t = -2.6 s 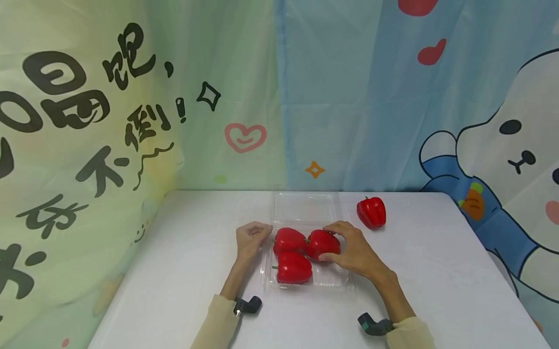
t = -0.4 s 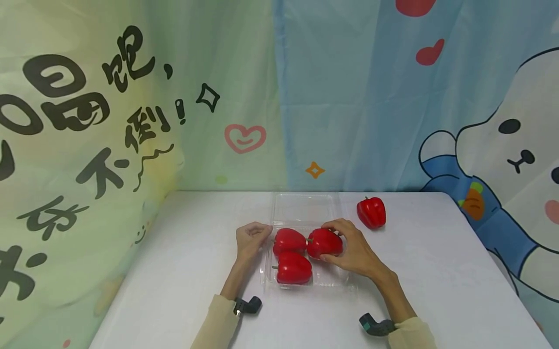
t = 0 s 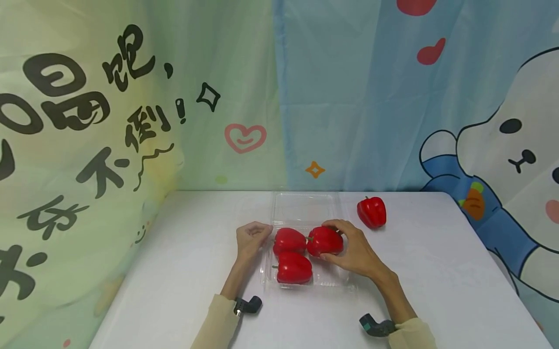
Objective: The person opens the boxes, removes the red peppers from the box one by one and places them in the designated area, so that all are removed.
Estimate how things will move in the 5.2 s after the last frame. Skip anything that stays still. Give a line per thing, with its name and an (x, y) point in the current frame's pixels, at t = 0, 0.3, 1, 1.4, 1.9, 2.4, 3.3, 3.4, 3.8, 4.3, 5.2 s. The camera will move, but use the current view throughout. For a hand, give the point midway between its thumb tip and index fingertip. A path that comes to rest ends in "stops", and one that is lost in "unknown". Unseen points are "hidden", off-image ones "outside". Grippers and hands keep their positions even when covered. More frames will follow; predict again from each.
right hand: (331, 240) (333, 237) (334, 234) (334, 234) (335, 233) (337, 233) stops

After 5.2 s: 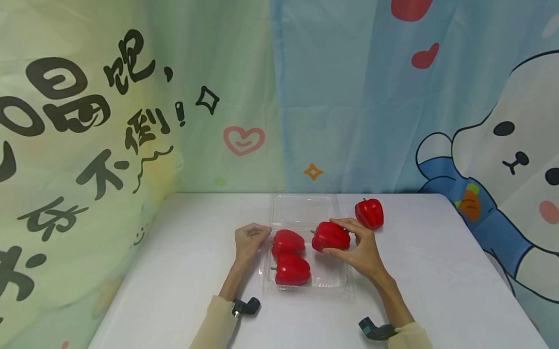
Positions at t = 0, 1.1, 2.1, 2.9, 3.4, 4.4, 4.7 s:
red bell pepper: (331, 238) (330, 237) (333, 235) (336, 235) (337, 235) (339, 236) (343, 235)
right hand: (337, 231) (336, 232) (339, 229) (343, 229) (344, 229) (346, 229) (349, 230)

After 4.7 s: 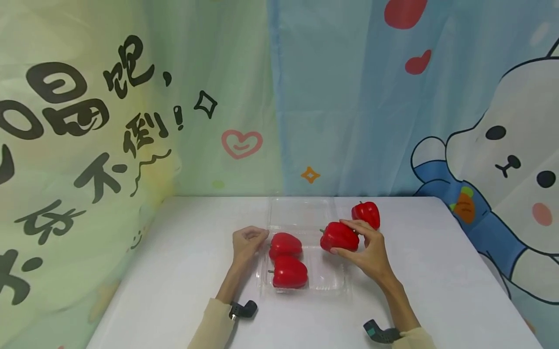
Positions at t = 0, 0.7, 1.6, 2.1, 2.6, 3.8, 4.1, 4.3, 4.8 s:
red bell pepper: (340, 238) (342, 237) (348, 236) (353, 235) (355, 235) (364, 233) (367, 233) stops
right hand: (346, 232) (348, 232) (355, 229) (359, 229) (362, 228) (371, 226) (374, 226) stops

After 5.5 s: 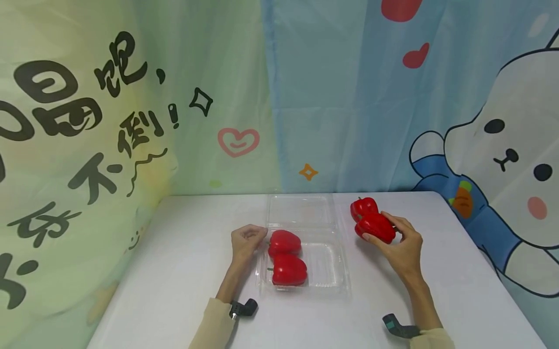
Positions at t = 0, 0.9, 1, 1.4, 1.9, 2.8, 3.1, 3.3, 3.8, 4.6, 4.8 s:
red bell pepper: (376, 229) (385, 228) (386, 228) (390, 227) (393, 227) (398, 226) (398, 226) (399, 227) (400, 225) (400, 221) (400, 220)
right hand: (382, 221) (392, 221) (393, 221) (397, 220) (400, 219) (407, 219) (407, 218) (408, 219) (410, 218) (410, 214) (411, 213)

